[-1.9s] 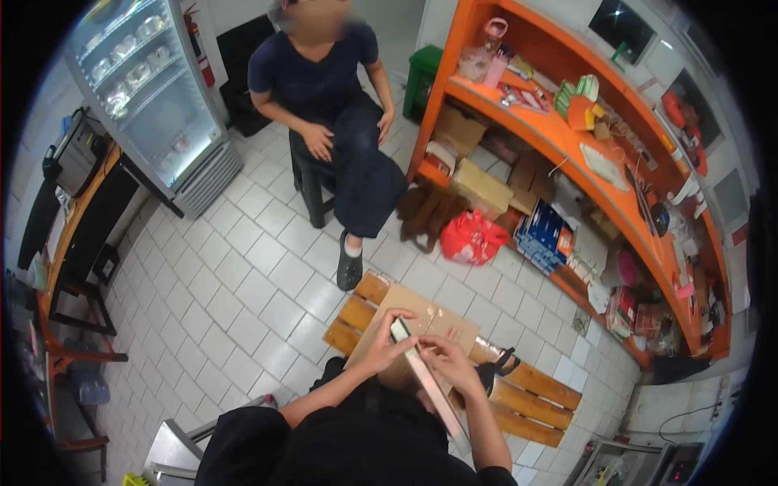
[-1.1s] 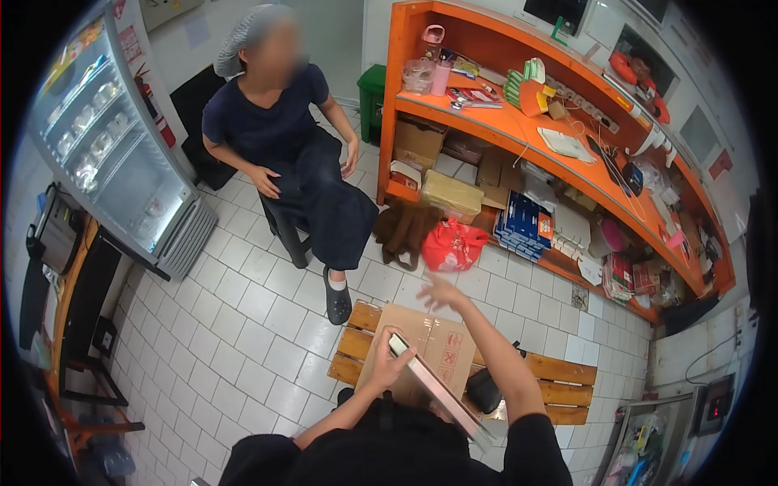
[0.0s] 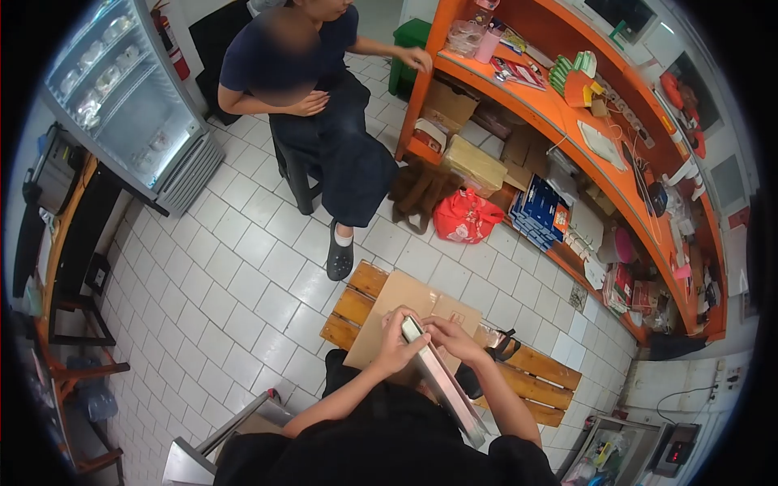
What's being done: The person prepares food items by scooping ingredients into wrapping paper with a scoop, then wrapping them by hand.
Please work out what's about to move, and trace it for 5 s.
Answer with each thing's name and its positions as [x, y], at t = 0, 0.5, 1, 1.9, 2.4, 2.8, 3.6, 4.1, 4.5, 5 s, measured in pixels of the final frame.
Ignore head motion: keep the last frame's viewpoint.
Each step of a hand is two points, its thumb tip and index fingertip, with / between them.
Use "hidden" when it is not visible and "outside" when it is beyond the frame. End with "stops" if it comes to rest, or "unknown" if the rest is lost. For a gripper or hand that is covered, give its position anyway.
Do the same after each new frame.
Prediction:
left hand: [428, 336]/[418, 322] [425, 327]/[413, 302] [423, 328]/[410, 307] stops
right hand: [426, 331]/[418, 325] [436, 351]/[433, 338] [427, 330]/[421, 312] [423, 318]/[419, 308] [430, 315]/[416, 308] [429, 314]/[415, 309] [423, 312]/[417, 308] stops

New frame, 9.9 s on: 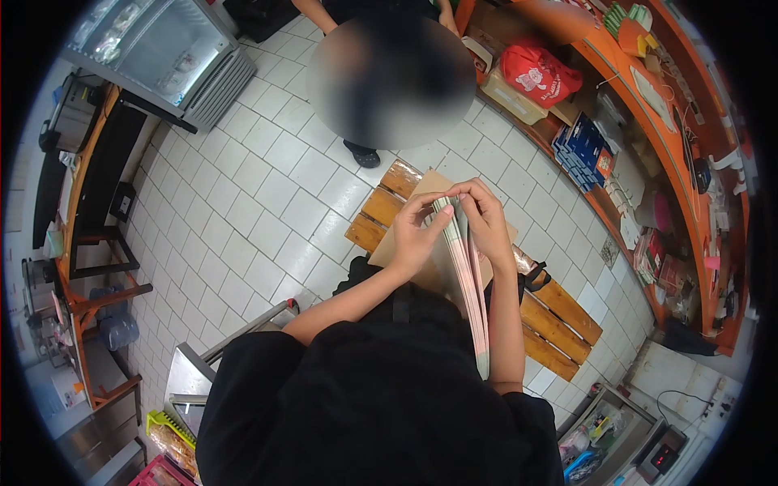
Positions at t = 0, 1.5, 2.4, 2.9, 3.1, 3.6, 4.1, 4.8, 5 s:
right hand: [463, 196]/[451, 196] [468, 190]/[462, 193] [461, 190]/[454, 195] [462, 189]/[460, 189] [460, 190]/[458, 187] [459, 191]/[452, 195] [456, 190]/[458, 190] [462, 190]/[451, 181] [459, 192]/[452, 180]

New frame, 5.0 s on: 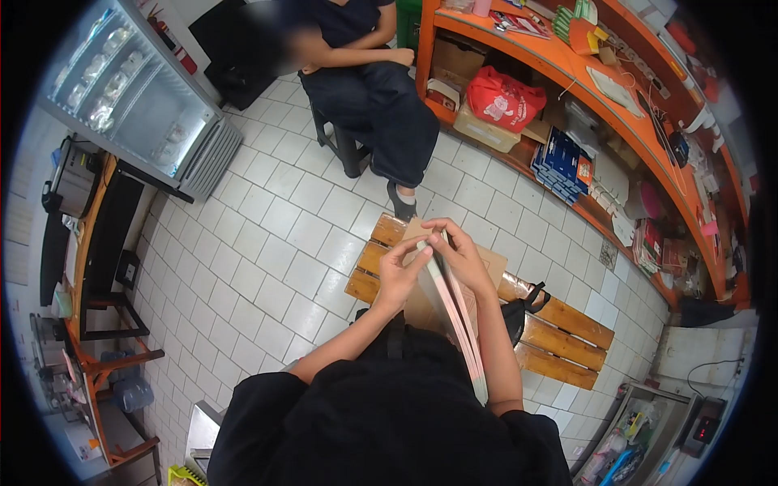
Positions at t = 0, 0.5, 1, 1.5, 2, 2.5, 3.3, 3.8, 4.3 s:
stack of pink and green paper wrappers: [457, 317] [462, 316] [462, 315] [460, 319] [459, 316] [458, 319] [470, 316] [481, 309] [486, 297]
left hand: [429, 253]/[426, 238] [433, 249]/[433, 235] [432, 249]/[431, 235] [429, 252]/[429, 238] [430, 247]/[430, 235] [434, 242]/[435, 230] [452, 241]/[453, 229] [452, 238]/[452, 226] [461, 236]/[460, 224]
right hand: [433, 237]/[426, 226] [433, 261]/[433, 237] [435, 259]/[433, 236] [433, 259]/[432, 235] [435, 253]/[436, 233] [437, 248]/[438, 228] [454, 248]/[459, 229] [465, 245]/[468, 227] [467, 244]/[469, 227]

